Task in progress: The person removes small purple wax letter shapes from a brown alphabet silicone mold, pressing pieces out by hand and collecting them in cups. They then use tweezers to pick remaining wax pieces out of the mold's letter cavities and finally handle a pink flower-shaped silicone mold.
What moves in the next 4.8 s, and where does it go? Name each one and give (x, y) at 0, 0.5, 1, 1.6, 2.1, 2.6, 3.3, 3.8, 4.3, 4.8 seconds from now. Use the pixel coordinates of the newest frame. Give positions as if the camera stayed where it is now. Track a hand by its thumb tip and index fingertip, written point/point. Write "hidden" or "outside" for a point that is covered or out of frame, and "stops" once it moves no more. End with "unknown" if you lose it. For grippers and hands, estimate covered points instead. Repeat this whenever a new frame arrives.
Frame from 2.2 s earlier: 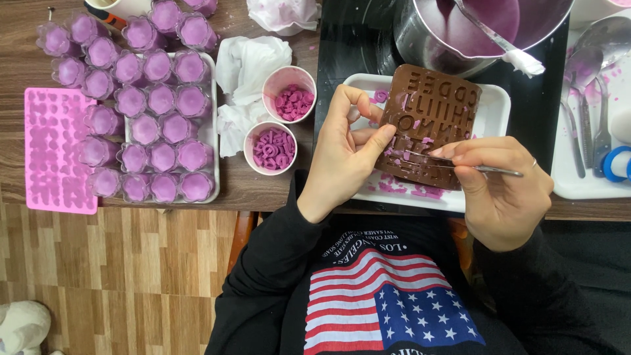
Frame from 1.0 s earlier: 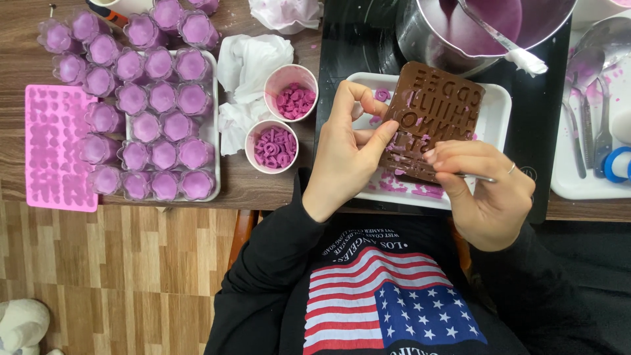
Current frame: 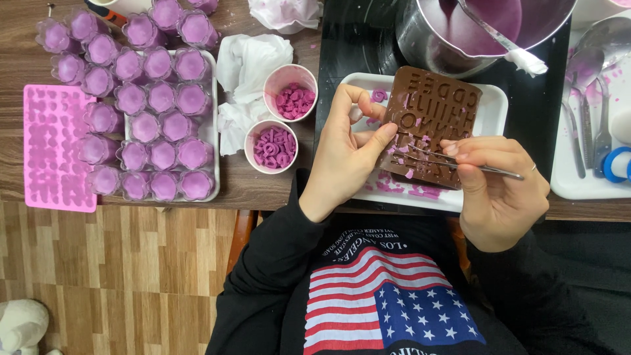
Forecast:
brown alphabet silicone mold: (428, 127) (427, 127) (428, 127) (428, 126) (429, 125) (426, 120) (427, 124) (437, 121) (450, 117) (456, 97)
metal tweezers: (463, 165) (461, 164) (452, 165) (442, 166) (434, 171) (418, 190) (561, 129) (534, 136) hidden hidden
left hand: (391, 128)/(369, 110) (391, 129)/(369, 110) (392, 128)/(370, 109) (391, 126)/(366, 109) (389, 125)/(365, 107) (387, 123)/(364, 106) (391, 138)/(375, 102) (412, 131)/(385, 78) (381, 125)/(340, 88) (345, 137)/(312, 106)
right hand: (459, 158)/(463, 153) (457, 157)/(462, 153) (444, 159)/(449, 160) (432, 160)/(437, 156) (421, 169)/(429, 163) (400, 195)/(405, 188) (553, 117)/(533, 115) (476, 126)/(497, 75) (460, 133)/(459, 101) (522, 125)/(536, 115)

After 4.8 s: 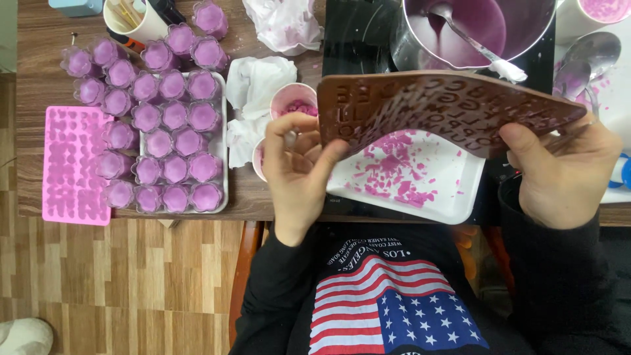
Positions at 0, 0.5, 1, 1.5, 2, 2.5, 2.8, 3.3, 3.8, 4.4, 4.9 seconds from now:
brown alphabet silicone mold: (444, 106) (410, 111) (419, 111) (435, 113) (427, 127) (403, 119) (363, 103) (368, 93) (347, 87) (343, 89) (349, 90)
metal tweezers: hidden hidden hidden (530, 149) (533, 134) (536, 119) (519, 128) (493, 141) (483, 144) (534, 155) (453, 176)
left hand: (343, 146)/(311, 118) (368, 158)/(372, 139) (358, 158)/(358, 142) (382, 156)/(371, 144) (365, 171)/(352, 98) (321, 177)/(328, 123) (359, 139)/(354, 123) (341, 122)/(353, 79) (361, 124)/(357, 93) (346, 116)/(344, 88) (349, 117)/(347, 91)
right hand: (507, 131)/(520, 122) (442, 162)/(457, 153) (448, 151)/(461, 138) (483, 128)/(496, 120) (507, 124)/(492, 113) (498, 109)/(493, 108) (454, 132)/(462, 122) (469, 129)/(456, 122) (454, 141)/(440, 133) (578, 143)/(522, 145) (452, 174)/(451, 172)

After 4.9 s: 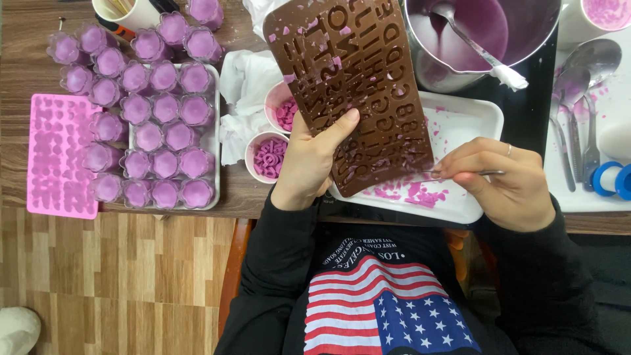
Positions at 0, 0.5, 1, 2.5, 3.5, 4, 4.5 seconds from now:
brown alphabet silicone mold: (352, 87) (360, 89) (363, 85) (386, 76) (395, 79) (387, 74) (393, 77)
metal tweezers: (454, 177) (460, 166) (460, 171) (458, 163) (444, 159) (442, 160) (447, 154)
left hand: (352, 114)/(350, 88) (359, 119)/(358, 92) (364, 117)/(370, 95) (377, 122)/(381, 102) (379, 106)/(396, 91) (373, 96)/(390, 80) (378, 99)/(397, 84)
right hand: (452, 174)/(451, 173) (459, 169)/(457, 163) (449, 174)/(448, 167) (450, 159)/(452, 155) (436, 164)/(439, 154) (431, 162)/(432, 155) (443, 154)/(440, 149)

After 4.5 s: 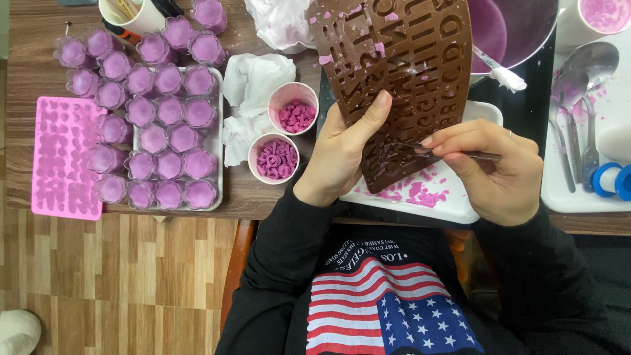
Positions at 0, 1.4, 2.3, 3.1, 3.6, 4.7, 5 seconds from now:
brown alphabet silicone mold: (396, 77) (368, 84) (365, 81) (360, 76) (352, 80) (386, 167) (384, 179)
metal tweezers: (449, 153) (446, 150) (450, 158) (448, 161) (451, 162) (483, 161) (443, 153)
left hand: (381, 98)/(400, 84) (357, 94)/(372, 71) (355, 95)/(361, 67) (333, 88)/(354, 64) (338, 95)/(348, 70) (378, 172)/(391, 148) (380, 182)/(393, 167)
right hand: (445, 153)/(442, 148) (452, 149)/(448, 147) (458, 152)/(451, 154) (459, 159)/(451, 162) (460, 160)/(453, 162) (475, 159)/(469, 143) (440, 151)/(438, 146)

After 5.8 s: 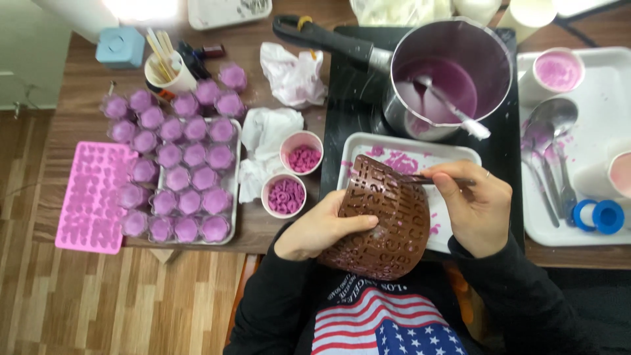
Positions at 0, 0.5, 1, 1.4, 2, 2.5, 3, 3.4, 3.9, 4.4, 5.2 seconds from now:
brown alphabet silicone mold: (381, 217) (380, 215) (381, 220) (379, 216) (380, 215) (379, 227) (371, 229) (374, 231) (384, 235) stops
metal tweezers: (434, 180) (438, 180) (439, 186) (439, 189) (438, 189) (439, 191) (449, 188) (445, 189) (416, 195) (438, 182) (432, 186)
left hand: (375, 221)/(386, 206) (374, 220)/(382, 182) (372, 223)/(381, 186) (371, 224)/(380, 187) (372, 223)/(382, 190) (372, 230)/(382, 198) (361, 234)/(372, 191) (363, 237)/(364, 183) (378, 236)/(393, 194) (378, 239)/(392, 187) (376, 234)/(390, 183)
right hand: (436, 174)/(432, 171) (445, 176)/(437, 172) (444, 181)/(436, 178) (443, 186)/(437, 182) (445, 188)/(440, 185) (447, 187)/(438, 184) (448, 186)/(447, 184) (450, 185)/(444, 182) (420, 194)/(414, 185) (432, 175)/(430, 172) (426, 181)/(423, 176)

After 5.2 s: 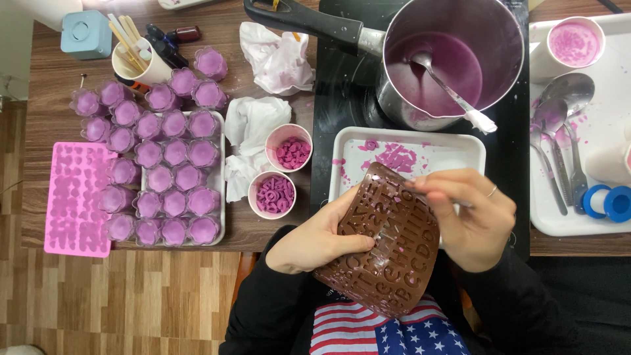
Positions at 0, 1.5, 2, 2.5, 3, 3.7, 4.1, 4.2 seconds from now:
metal tweezers: (434, 193) (440, 197) (441, 196) (443, 188) (443, 189) (438, 184) (452, 178) (445, 184)
left hand: (372, 244)/(388, 184) (368, 236)/(376, 173) (368, 235)/(378, 176) (369, 239)/(379, 176) (369, 240)/(379, 177) (368, 245)/(381, 185) stops
right hand: (427, 188)/(424, 182) (438, 190)/(435, 185) (438, 191)/(435, 187) (449, 180)/(442, 181) (446, 182)/(441, 180) (439, 179)/(435, 176) (460, 173)/(449, 176) (455, 177)/(447, 178)

